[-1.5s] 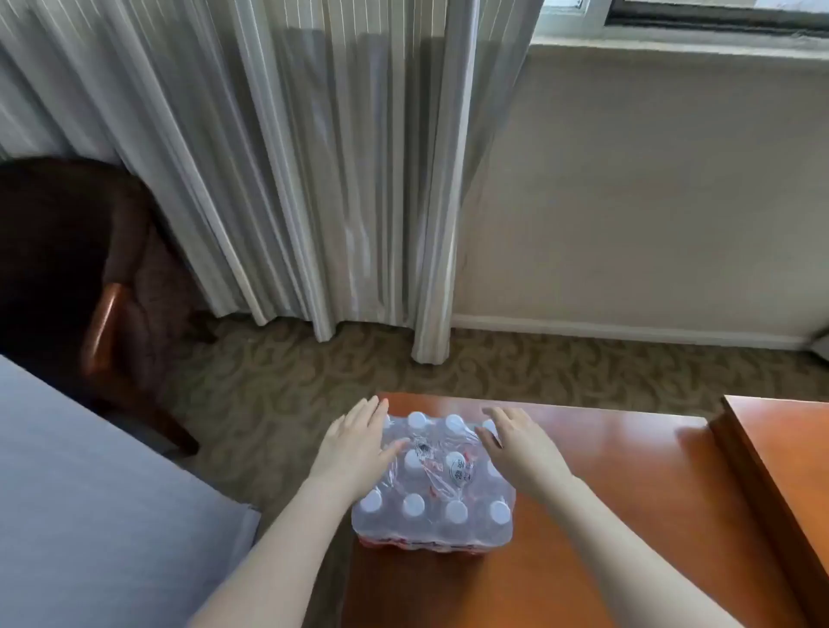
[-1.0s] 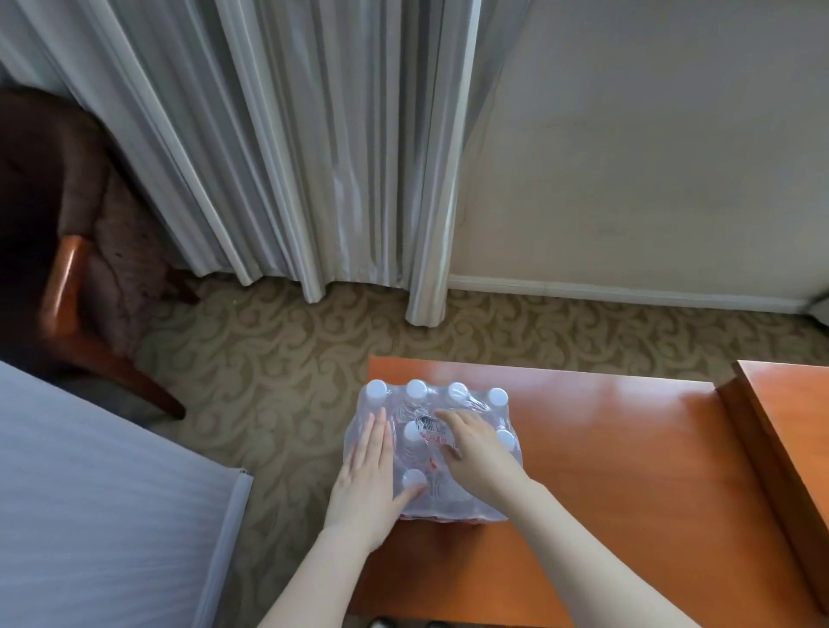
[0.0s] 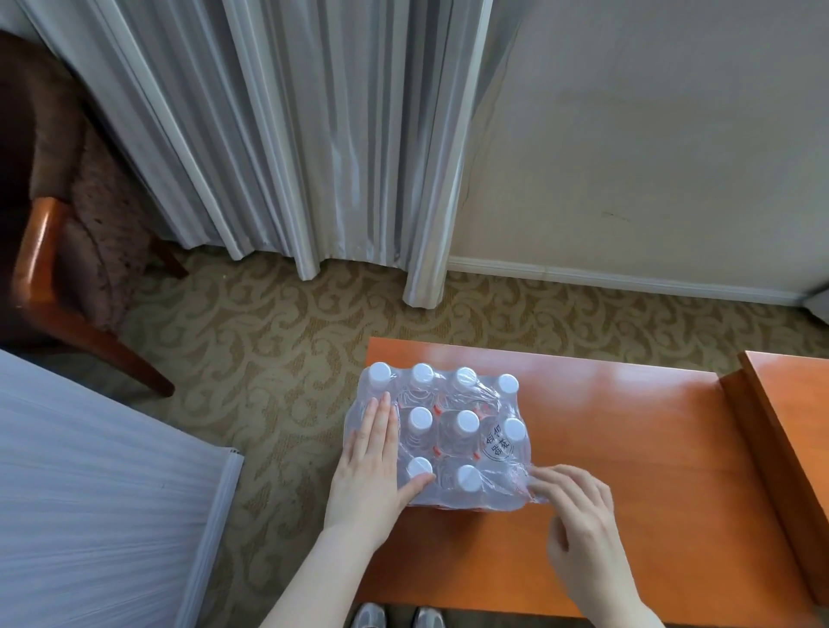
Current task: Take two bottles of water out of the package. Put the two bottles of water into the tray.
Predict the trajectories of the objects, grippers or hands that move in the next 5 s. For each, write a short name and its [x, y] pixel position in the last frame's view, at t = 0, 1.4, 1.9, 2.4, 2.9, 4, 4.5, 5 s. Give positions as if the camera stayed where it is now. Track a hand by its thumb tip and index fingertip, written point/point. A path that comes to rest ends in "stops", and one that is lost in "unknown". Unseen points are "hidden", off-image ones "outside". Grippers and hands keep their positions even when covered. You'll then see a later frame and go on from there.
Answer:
clear water bottle with white cap: [420, 431] [461, 388] [433, 395] [399, 380] [392, 373] outside hidden hidden
clear water bottle with white cap: [464, 434] [464, 434] [464, 434] [457, 432] [456, 421] outside hidden hidden
left hand: [431, 471]/[389, 402] [474, 425]/[404, 334] [474, 365]/[468, 366] [439, 347]/[421, 342] [430, 339]/[414, 336] outside unknown
right hand: [571, 517]/[530, 489] [460, 356]/[502, 357] [441, 343]/[455, 339] [447, 439]/[467, 416] [447, 411]/[462, 397] outside unknown

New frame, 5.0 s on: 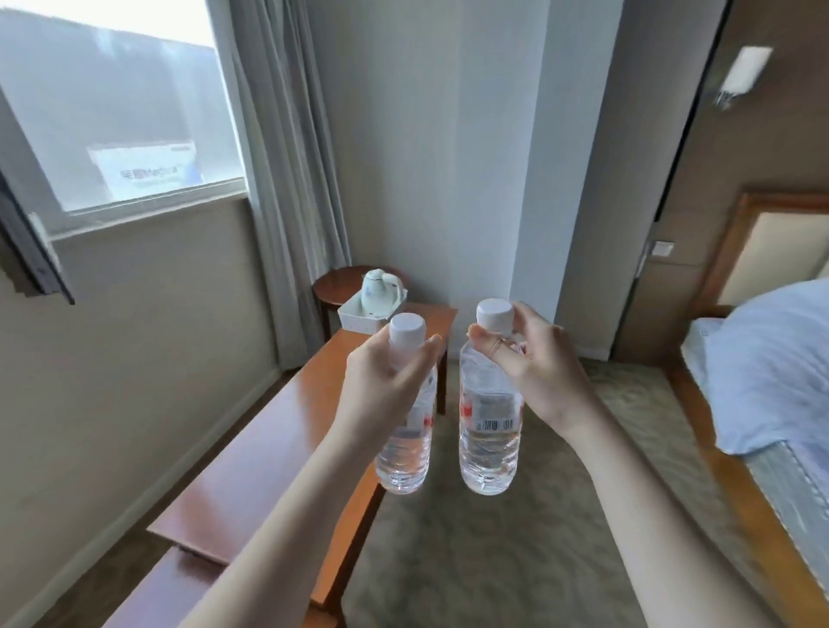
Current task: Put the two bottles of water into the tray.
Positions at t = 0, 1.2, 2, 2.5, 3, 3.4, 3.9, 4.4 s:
clear water bottle with white cap: [405, 409] [519, 248] [446, 247] [425, 273] [425, 294] [423, 296] [423, 285] [418, 283]
clear water bottle with white cap: [491, 401] [554, 246] [461, 243] [430, 274] [428, 290] [429, 295] [428, 292] [422, 284]
left hand: [434, 337]/[427, 349] [528, 223]/[520, 232] [446, 235]/[444, 241] [426, 268]/[420, 268] [427, 288]/[416, 291] [427, 290]/[414, 295] [429, 277]/[410, 288] [413, 277]/[408, 284]
right hand: [468, 328]/[473, 322] [547, 213]/[551, 218] [455, 226]/[453, 230] [428, 267]/[422, 266] [430, 284]/[422, 280] [430, 288]/[422, 285] [435, 284]/[422, 282] [418, 272]/[415, 273]

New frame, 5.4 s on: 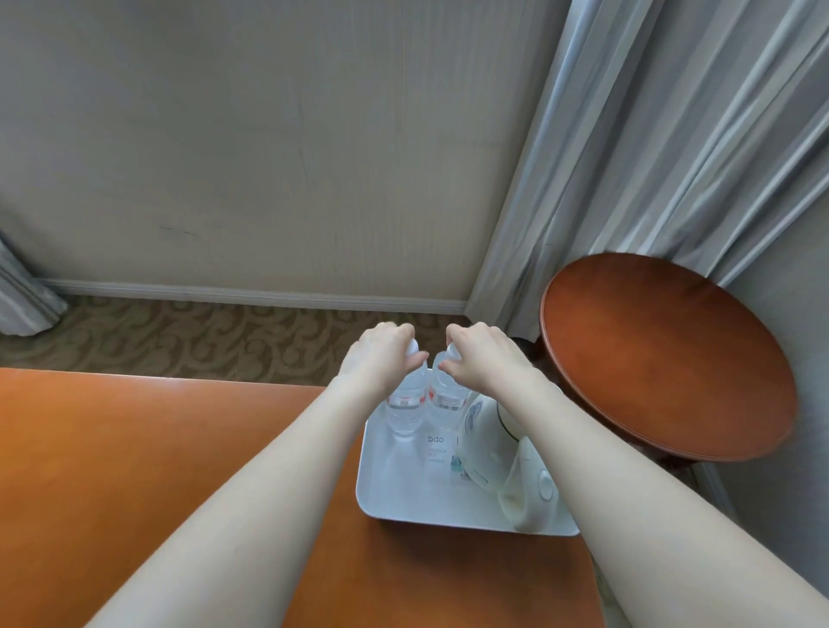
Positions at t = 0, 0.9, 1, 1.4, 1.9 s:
left hand: [424, 352]/[402, 348] [404, 357]/[414, 343] [408, 358]/[409, 343] [424, 344]/[402, 340] [424, 343]/[402, 340]

